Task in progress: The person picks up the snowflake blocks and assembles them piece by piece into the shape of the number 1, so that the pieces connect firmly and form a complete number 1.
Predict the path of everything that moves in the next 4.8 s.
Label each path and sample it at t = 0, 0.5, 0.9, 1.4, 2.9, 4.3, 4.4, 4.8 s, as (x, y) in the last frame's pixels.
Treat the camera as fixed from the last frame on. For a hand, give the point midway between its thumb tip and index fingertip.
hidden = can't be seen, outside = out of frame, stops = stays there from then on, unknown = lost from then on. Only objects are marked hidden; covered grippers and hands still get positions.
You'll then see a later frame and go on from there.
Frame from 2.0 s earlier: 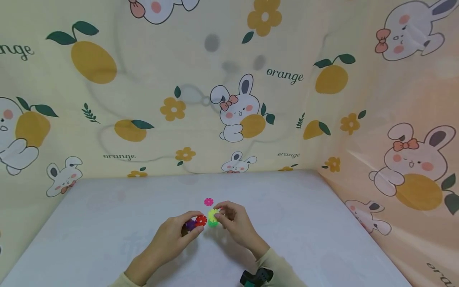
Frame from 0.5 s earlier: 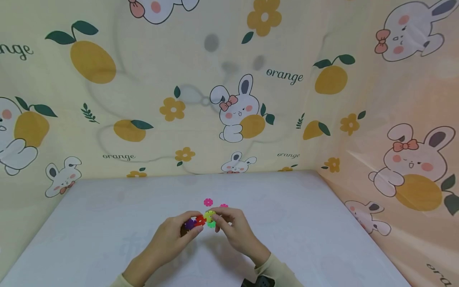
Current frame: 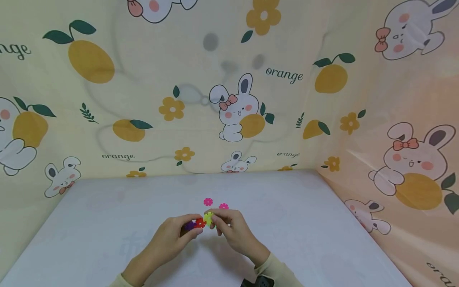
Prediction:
yellow snowflake block: (208, 218) (207, 219) (207, 217) (206, 216) (201, 223) (197, 222) stops

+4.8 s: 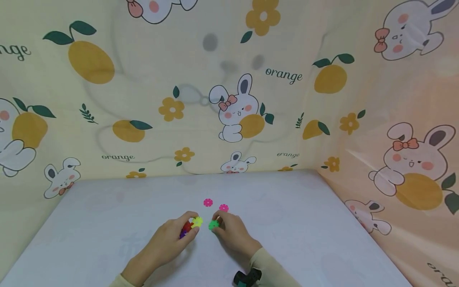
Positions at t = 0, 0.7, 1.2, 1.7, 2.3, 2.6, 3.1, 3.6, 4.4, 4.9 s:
green snowflake block: (214, 226) (212, 214) (210, 213) (206, 214) (205, 214) (205, 214) (204, 215) (203, 216) (203, 215) (200, 212)
right hand: (216, 225) (215, 212) (214, 210) (212, 211) (210, 212) (210, 213) (208, 214) (208, 214) (207, 213) (215, 205)

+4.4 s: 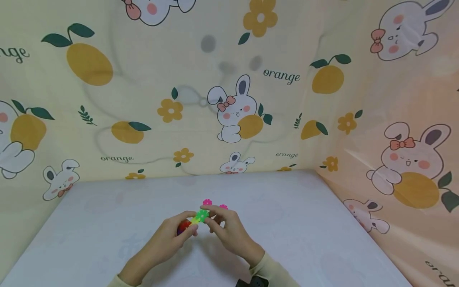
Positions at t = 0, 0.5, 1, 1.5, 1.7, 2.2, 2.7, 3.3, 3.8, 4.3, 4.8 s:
multicolored snowflake block chain: (182, 227) (180, 226) (179, 223) stops
green snowflake block: (202, 215) (199, 212) (197, 211) stops
pink snowflake block: (223, 207) (223, 207) (223, 207) (223, 207) (223, 207) (223, 207) (222, 208) (224, 210) (221, 206) (215, 199) (210, 200)
left hand: (204, 221) (202, 217) (200, 215) (199, 214) (199, 211) (199, 209) (199, 210) (199, 210) (197, 209) (198, 211) (199, 215)
right hand: (206, 213) (214, 205) (222, 204) (229, 203) (230, 202) (227, 205) (225, 209) (226, 209) (224, 204) (217, 198) (211, 200)

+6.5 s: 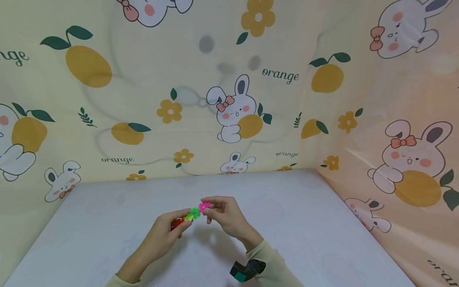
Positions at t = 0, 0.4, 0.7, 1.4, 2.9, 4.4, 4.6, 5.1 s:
pink snowflake block: (204, 207) (203, 207) (203, 207) (203, 208) (200, 206) (198, 204) (198, 203) (194, 202)
right hand: (206, 206) (205, 205) (205, 206) (205, 206) (217, 196) (213, 203) (213, 200) (210, 198)

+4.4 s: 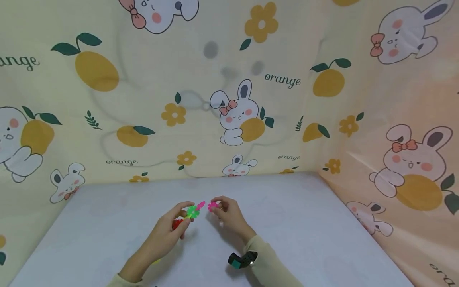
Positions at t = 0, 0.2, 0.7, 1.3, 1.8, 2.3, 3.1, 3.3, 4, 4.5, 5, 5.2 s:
multicolored snowflake block chain: (176, 225) (176, 225) (174, 225) (177, 233) (178, 234) (178, 233) (176, 233) (176, 233) (176, 234) (179, 234) (182, 235) (183, 235)
green snowflake block: (193, 212) (193, 212) (189, 211) (189, 216) (193, 223) (192, 222) (189, 222) (188, 220) (188, 221) (188, 217) stops
pink snowflake block: (201, 206) (201, 205) (197, 204) (196, 209) (198, 214) (197, 213) (194, 213) (194, 212) (194, 213) (193, 211) (197, 212) (198, 211)
pink snowflake block: (213, 206) (213, 204) (210, 202) (211, 202) (208, 204) (206, 206) (203, 206) (202, 207) (201, 208) (200, 204) (203, 205) (204, 205)
right hand: (216, 205) (215, 202) (213, 200) (213, 199) (210, 201) (208, 203) (207, 204) (206, 205) (204, 205) (203, 204) (197, 212) (197, 213)

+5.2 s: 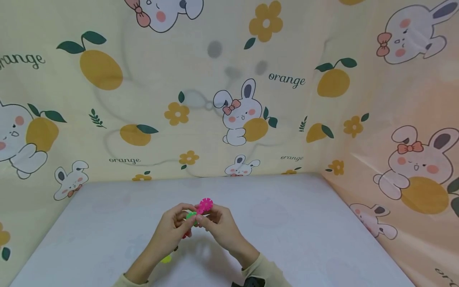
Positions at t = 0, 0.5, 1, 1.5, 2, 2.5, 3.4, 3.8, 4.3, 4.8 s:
multicolored snowflake block chain: (185, 234) (188, 236) (197, 234) (204, 231) (210, 231) (209, 230) (203, 231) (201, 233) (201, 238) (202, 241)
yellow snowflake block: hidden (195, 224) (204, 219) (209, 216) (214, 215) (214, 214) (206, 215) (204, 217) (201, 223) (200, 228)
green snowflake block: (191, 216) (199, 215) (207, 210) (212, 207) (215, 205) (215, 205) (207, 207) (205, 209) (202, 216) (200, 222)
pink snowflake block: (200, 210) (206, 205) (213, 199) (217, 196) (218, 195) (217, 194) (209, 198) (206, 201) (202, 209) (199, 215)
pink snowflake block: (207, 205) (211, 198) (218, 192) (220, 189) (220, 187) (221, 186) (212, 189) (209, 193) (203, 201) (198, 207)
left hand: (203, 213) (199, 207) (204, 213) (209, 223) (211, 228) (213, 235) (210, 236) (208, 239) (207, 244) (206, 243)
right hand: (199, 212) (205, 206) (212, 200) (217, 196) (221, 196) (221, 196) (213, 202) (211, 205) (211, 210) (209, 213)

